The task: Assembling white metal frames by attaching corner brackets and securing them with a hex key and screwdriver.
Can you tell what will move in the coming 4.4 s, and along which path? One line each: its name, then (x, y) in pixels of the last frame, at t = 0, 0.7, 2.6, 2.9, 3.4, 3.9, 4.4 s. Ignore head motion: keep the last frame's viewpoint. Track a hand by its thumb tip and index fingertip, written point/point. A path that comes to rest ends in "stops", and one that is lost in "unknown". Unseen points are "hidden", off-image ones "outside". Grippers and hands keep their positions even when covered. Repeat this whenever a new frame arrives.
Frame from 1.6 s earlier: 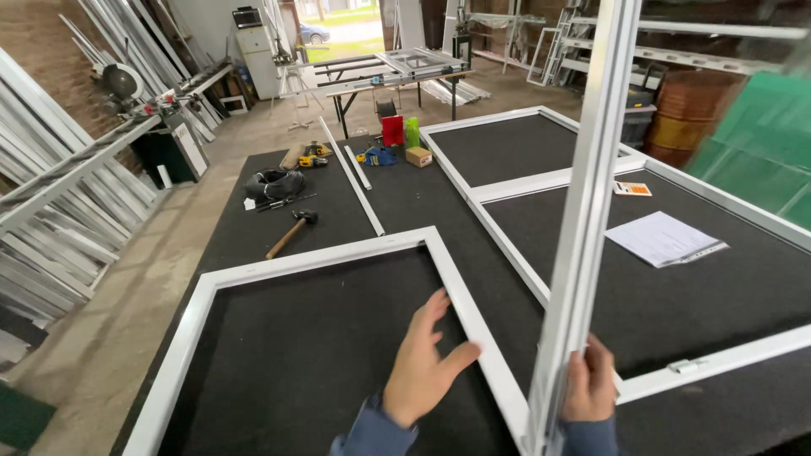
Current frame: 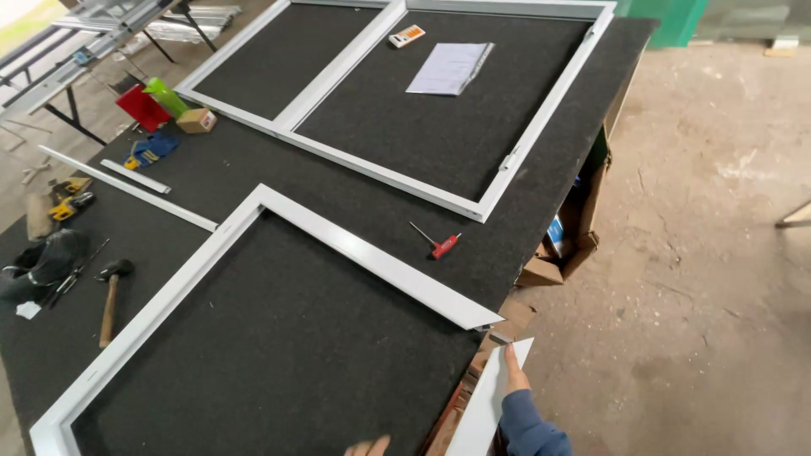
white mitred metal profile bar: (483, 412) (475, 424) outside outside outside outside outside
right hand: (512, 350)/(492, 363) (510, 355)/(490, 366) outside outside outside outside outside

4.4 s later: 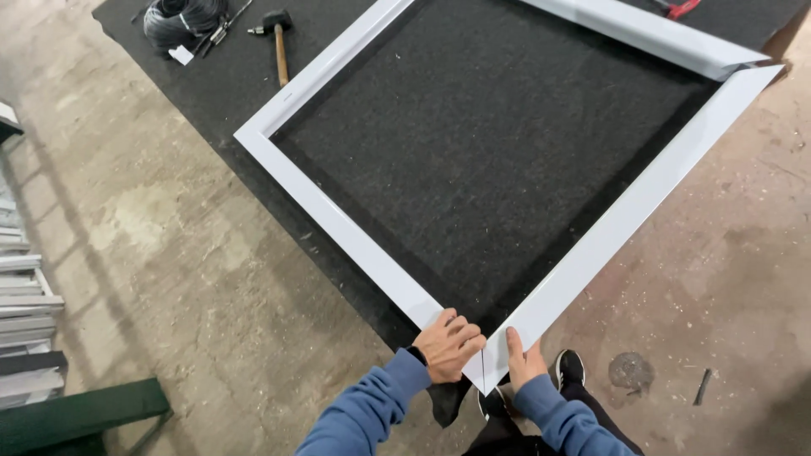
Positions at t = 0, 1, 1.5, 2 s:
white mitred metal profile bar: (640, 209) (633, 198) (601, 214) (609, 198)
left hand: (463, 355)/(478, 340) (454, 372)/(448, 365) unknown
right hand: (510, 330)/(523, 326) (515, 325)/(511, 335) (509, 321)/(504, 322) (700, 138)/(687, 142)

